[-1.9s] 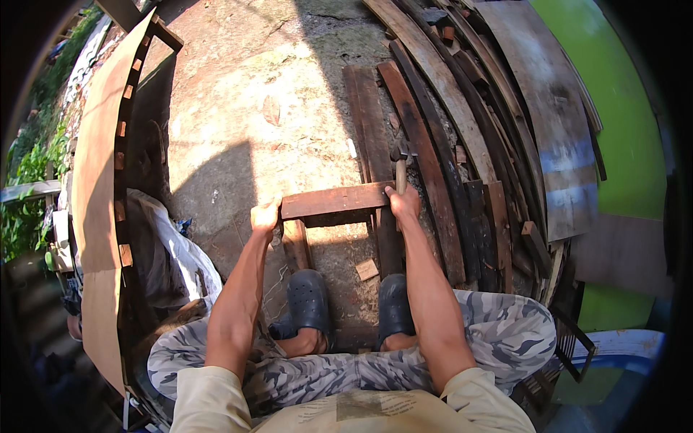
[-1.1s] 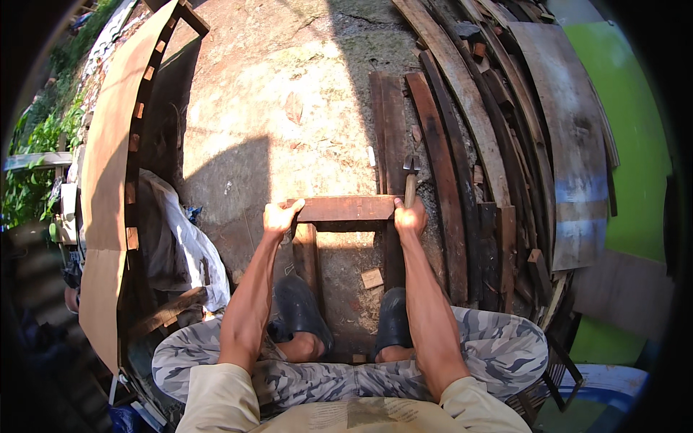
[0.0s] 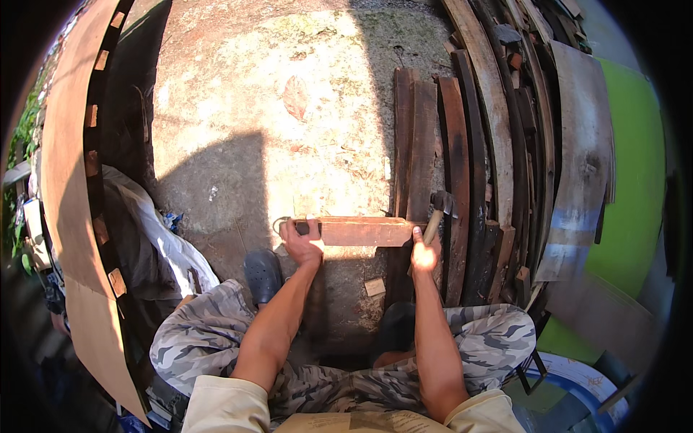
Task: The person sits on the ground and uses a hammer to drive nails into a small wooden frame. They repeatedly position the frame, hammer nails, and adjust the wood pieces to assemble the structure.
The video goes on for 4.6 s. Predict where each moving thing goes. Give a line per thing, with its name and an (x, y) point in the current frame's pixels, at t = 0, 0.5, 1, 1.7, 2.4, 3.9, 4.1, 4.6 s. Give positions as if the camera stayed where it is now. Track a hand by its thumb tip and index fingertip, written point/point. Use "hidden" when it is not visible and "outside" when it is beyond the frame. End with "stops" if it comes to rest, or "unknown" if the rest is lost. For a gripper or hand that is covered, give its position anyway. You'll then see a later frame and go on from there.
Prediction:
claw hammer: (435, 219) (439, 213) (438, 216) (432, 207) (431, 245) (409, 295) (407, 294) (395, 290)
small wooden frame: (352, 260) (355, 270) (354, 274) (354, 270) (360, 271) (356, 276) stops
left hand: (308, 219)/(297, 221) (309, 219)/(302, 227) (305, 223)/(299, 234) (298, 212)/(291, 204) (315, 251)/(295, 233) (330, 302)/(297, 284) (332, 297)/(297, 284) (326, 298)/(297, 286)
right hand: (414, 226)/(423, 227) (419, 224)/(427, 223) (417, 223)/(422, 224) (413, 217)/(419, 217) (411, 257)/(423, 253) (392, 309)/(411, 303) (387, 309)/(408, 304) (387, 307)/(402, 302)

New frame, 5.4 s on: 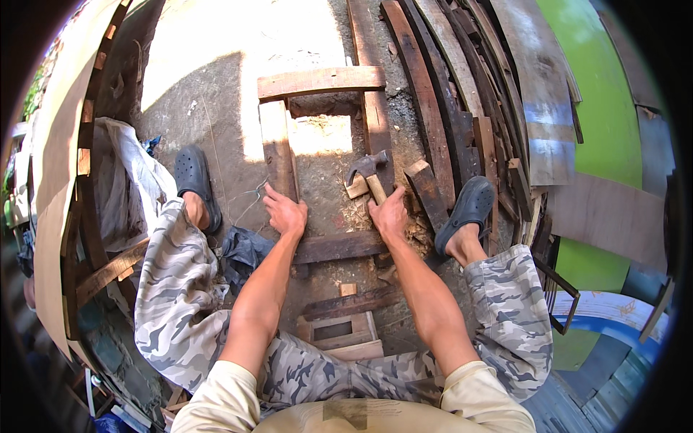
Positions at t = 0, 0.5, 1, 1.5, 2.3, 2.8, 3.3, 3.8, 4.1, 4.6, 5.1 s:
claw hammer: (374, 182) (403, 197) (458, 173) (457, 183) stops
small wooden frame: (329, 165) (332, 166) (335, 164) (332, 165) (329, 167) (331, 179) (332, 199) (329, 199) (334, 201) stops
left hand: (300, 202)/(265, 185) (303, 204)/(265, 183) (307, 208)/(267, 181) (307, 208)/(266, 183) (302, 205)/(265, 185) (303, 218)/(268, 197) (308, 238)/(271, 222) (294, 143)/(263, 134) (293, 145)/(271, 142) (300, 149)/(264, 147) (295, 152)/(264, 147)
right hand: (372, 202)/(396, 191) (397, 207)/(412, 199) (458, 180)/(464, 179) (369, 200)/(401, 189) (372, 205)/(397, 191) (373, 215)/(399, 200) (370, 237)/(397, 223) (368, 226)/(397, 215) (372, 229)/(397, 222) (371, 237)/(396, 226) (372, 240)/(399, 226)

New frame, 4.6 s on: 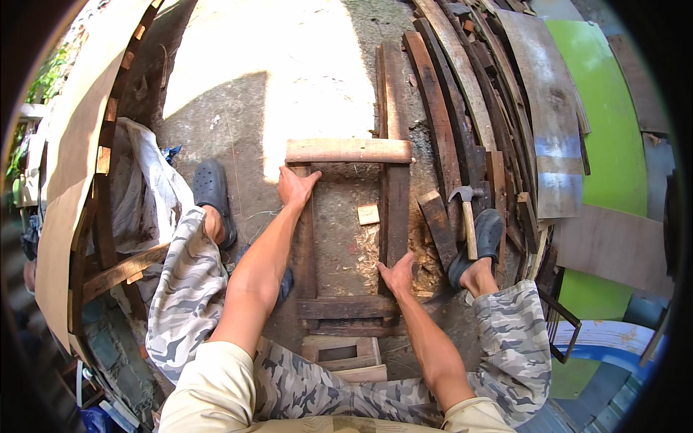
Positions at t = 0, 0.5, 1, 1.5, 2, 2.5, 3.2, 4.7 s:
claw hammer: (468, 216) (468, 216) (468, 216) (468, 216) (468, 216) (467, 205) (450, 202) (306, 247)
black plastic bag: (281, 284) (281, 284) (281, 284) (281, 284) (281, 284) (259, 321) (240, 346) (238, 253)
left hand: (317, 174)/(282, 169) (312, 176)/(282, 169) (310, 177)/(284, 171) (309, 178)/(281, 171) (287, 198)/(273, 196) (253, 273)/(231, 272) (266, 242)/(263, 237) (270, 218)/(265, 216)
right hand: (380, 264)/(405, 254) (381, 267)/(408, 255) (380, 268)/(406, 257) (378, 267)/(403, 257) (408, 233)/(424, 237) (459, 219)/(470, 217) (453, 226)/(468, 215) (313, 271)/(326, 256)

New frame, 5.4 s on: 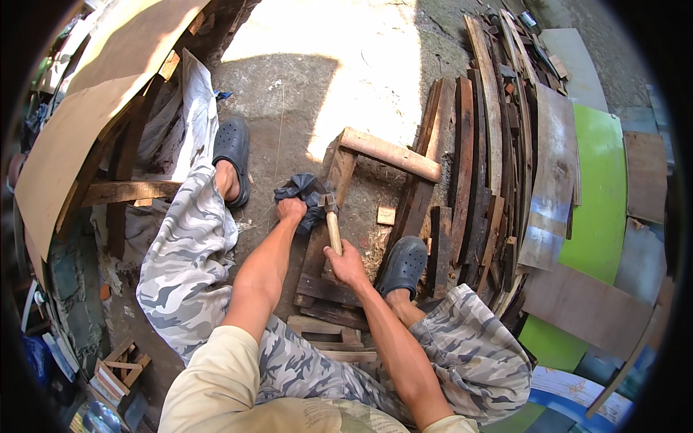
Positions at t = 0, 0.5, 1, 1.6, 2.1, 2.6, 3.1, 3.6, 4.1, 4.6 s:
claw hammer: (332, 224) (338, 220) (335, 215) (323, 217) (322, 215) (328, 219) (325, 222) (322, 234) (380, 174) (395, 138)
black plastic bag: (304, 198) (303, 206) (298, 202) (294, 203) (295, 205) (293, 206) stops
metal nail: hidden hidden hidden hidden hidden hidden hidden (273, 222) (327, 133) (330, 140)
left hand: (298, 201)/(292, 204) (296, 204)/(289, 205) (287, 207)/(280, 212) (286, 207)/(280, 211) (292, 200)/(285, 201) (288, 201)/(281, 197) (283, 204)/(274, 202) (275, 218)/(272, 215) (335, 134)/(329, 138) (336, 142)/(329, 143)
right hand: (327, 247)/(334, 248) (332, 242)/(335, 246) (328, 235)/(331, 241) (319, 238)/(325, 242) (316, 238)/(321, 243) (316, 238)/(320, 243) (315, 245)/(320, 250) (320, 259)/(325, 251) (367, 200)/(373, 202) (392, 160)/(403, 151)

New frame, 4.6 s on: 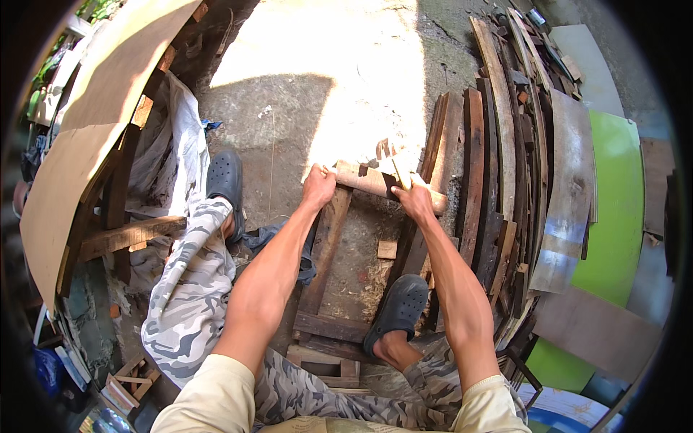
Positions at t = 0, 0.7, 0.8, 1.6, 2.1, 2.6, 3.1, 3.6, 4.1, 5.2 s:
claw hammer: (396, 166) (392, 167) (395, 167) (463, 245) (454, 230) (456, 233) (429, 197) (409, 189) (412, 191) (373, 178)
metal nail: (326, 170) (324, 173) (323, 174) (323, 175) (315, 179) (326, 180) (330, 196) (334, 172) (336, 167) (344, 169)
left hand: (332, 172)/(325, 173) (331, 170)/(325, 170) (326, 174)/(322, 176) (328, 177)/(322, 177) (318, 180)/(312, 180) (333, 182)/(325, 184) (333, 197)/(324, 198) (340, 173)/(335, 173) (341, 167)/(335, 164) (345, 173)/(345, 168)
right hand: (393, 190)/(406, 178) (385, 187)/(398, 170) (384, 187)/(396, 173) (456, 247)/(454, 254) (448, 231)/(445, 235) (449, 239)/(453, 241) (419, 220)/(432, 209) (404, 212)/(416, 199) (405, 212)/(415, 204) (370, 203)/(386, 172)

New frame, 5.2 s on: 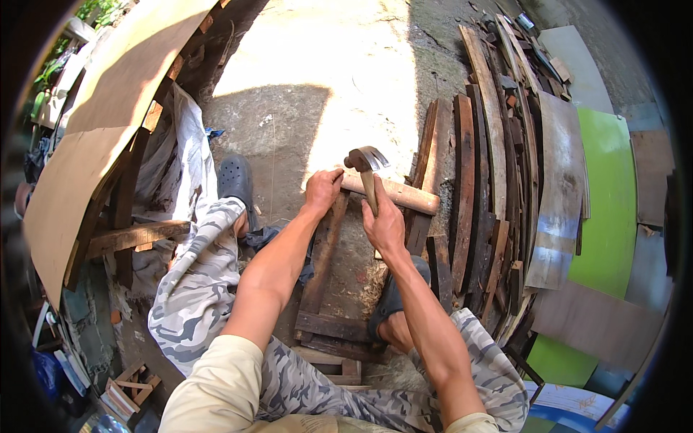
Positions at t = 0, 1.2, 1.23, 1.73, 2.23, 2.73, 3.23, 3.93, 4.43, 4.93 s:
claw hammer: (367, 179) (357, 185) (357, 182) (358, 178) (362, 180) (365, 186) (362, 179) (368, 183) (402, 186) (383, 180)
left hand: (341, 176)/(341, 171) (340, 181)/(343, 175) (340, 181)/(343, 175) (341, 179)/(343, 173) (343, 179)/(343, 172) (342, 178)/(343, 174) (342, 179)/(343, 174) (330, 177)/(318, 168) (345, 184)/(331, 179) (343, 199)/(320, 182)
right hand: (365, 202)/(379, 173) (362, 210)/(369, 181) (362, 211)/(369, 181) (362, 207)/(368, 177) (366, 207)/(374, 178) (362, 208)/(376, 178) (361, 202)/(373, 172) (365, 208)/(379, 182) (390, 207)/(403, 204) (376, 203)/(389, 194)

